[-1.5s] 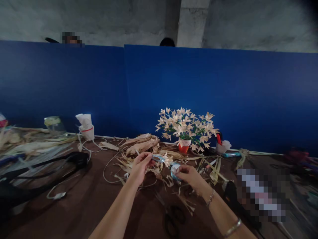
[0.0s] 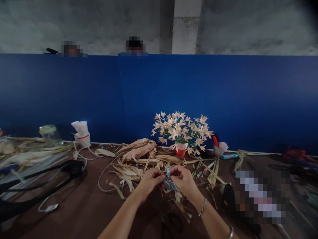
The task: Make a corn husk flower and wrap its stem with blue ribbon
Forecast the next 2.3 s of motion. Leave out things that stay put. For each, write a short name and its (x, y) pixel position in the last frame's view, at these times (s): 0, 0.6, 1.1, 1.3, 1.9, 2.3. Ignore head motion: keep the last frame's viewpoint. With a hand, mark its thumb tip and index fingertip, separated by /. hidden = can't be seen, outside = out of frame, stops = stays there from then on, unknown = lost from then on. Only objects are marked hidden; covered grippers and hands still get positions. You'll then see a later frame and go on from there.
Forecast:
corn husk flower sprig with ribbon-wrapped stem: (174, 189) (172, 189) (167, 182) (168, 183) (168, 183) (176, 193)
left hand: (167, 176)/(165, 178) (167, 175)/(164, 178) (167, 176)/(167, 176) (167, 176)/(167, 175) (166, 176)/(165, 176) (168, 181)/(170, 183)
right hand: (172, 177)/(170, 175) (173, 180)/(167, 175) (170, 179)/(166, 181) (172, 177)/(167, 179) (170, 178)/(166, 178) unknown

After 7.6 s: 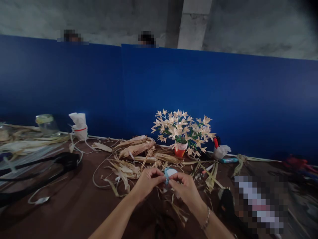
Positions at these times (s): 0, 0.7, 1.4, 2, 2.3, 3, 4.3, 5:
corn husk flower sprig with ribbon-wrapped stem: (169, 183) (168, 184) (167, 182) (169, 182) (168, 182) (167, 182) (146, 159) (150, 157)
left hand: (167, 177)/(164, 179) (167, 177)/(165, 181) (167, 178)/(167, 178) (169, 180)/(168, 179) (167, 178)/(167, 179) (167, 178)/(167, 179) (140, 158)/(139, 158) (141, 157)/(141, 157)
right hand: (169, 181)/(168, 184) (173, 181)/(169, 183) (172, 181)/(169, 182) (173, 180)/(170, 185) (172, 181)/(169, 185) (173, 182)/(169, 184) (184, 178)/(182, 180) (170, 169)/(165, 170)

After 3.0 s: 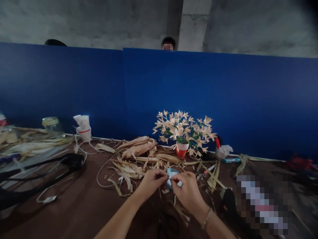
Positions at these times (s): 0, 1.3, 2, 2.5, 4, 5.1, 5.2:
corn husk flower sprig with ribbon-wrapped stem: (169, 182) (148, 159) (152, 157) (154, 166) (165, 176) (166, 181) (167, 185)
left hand: (169, 178)/(169, 178) (142, 158)/(142, 158) (144, 158)/(143, 157) (147, 163)/(147, 163) (166, 173)/(165, 175) (160, 174)/(158, 174) (160, 176)/(158, 176)
right hand: (174, 181)/(171, 184) (186, 177)/(183, 179) (172, 169)/(167, 170) (171, 169)/(169, 172) (170, 180)/(167, 177) (177, 180)/(171, 168) (179, 182)/(172, 175)

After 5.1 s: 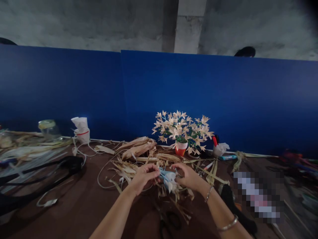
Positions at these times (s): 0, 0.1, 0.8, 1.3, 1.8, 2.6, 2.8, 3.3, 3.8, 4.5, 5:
corn husk flower sprig with ribbon-wrapped stem: (166, 180) (167, 183) (166, 177) (167, 176) (176, 189) (171, 185) (172, 188) (169, 183) (167, 177) (172, 188) (171, 185)
left hand: (160, 173)/(158, 173) (160, 175)/(158, 175) (166, 174)/(163, 175) (166, 171)/(164, 173) (165, 176)/(164, 177) (164, 176)/(165, 174) (165, 176)/(164, 178) (164, 175)/(164, 174) stops
right hand: (177, 179)/(171, 167) (179, 181)/(172, 174) (170, 173)/(168, 175) (171, 173)/(168, 175) (168, 180)/(168, 183) (164, 178)/(166, 181) (165, 179)/(165, 184) (166, 177)/(165, 182) (170, 175)/(167, 179) (167, 180)/(167, 185) (166, 178)/(165, 181)

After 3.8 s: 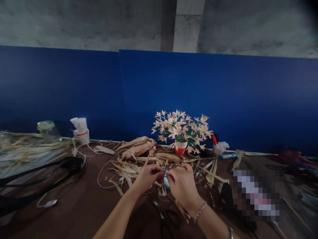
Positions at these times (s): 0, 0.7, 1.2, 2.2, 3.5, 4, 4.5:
corn husk flower sprig with ribbon-wrapped stem: (166, 177) (172, 187) (171, 184) (168, 187) (166, 177) stops
right hand: (170, 175)/(167, 179) (167, 179)/(166, 184) (166, 177)/(165, 181) (182, 174)/(178, 176) (170, 177)/(167, 178) (168, 173)/(166, 175) (169, 172)/(165, 174)

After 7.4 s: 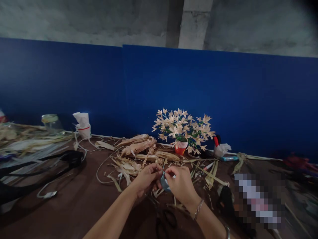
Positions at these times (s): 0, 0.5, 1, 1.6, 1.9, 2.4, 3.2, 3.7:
corn husk flower sprig with ribbon-wrapped stem: (164, 181) (165, 175) (171, 191) (166, 181) (165, 173) (164, 175) (165, 173) (170, 186)
right hand: (168, 173)/(165, 176) (169, 172)/(166, 175) (164, 177)/(164, 184) (165, 173)/(164, 177) (167, 175)/(165, 171) (168, 174)/(165, 174) (169, 172)/(167, 175) (165, 175)/(165, 182)

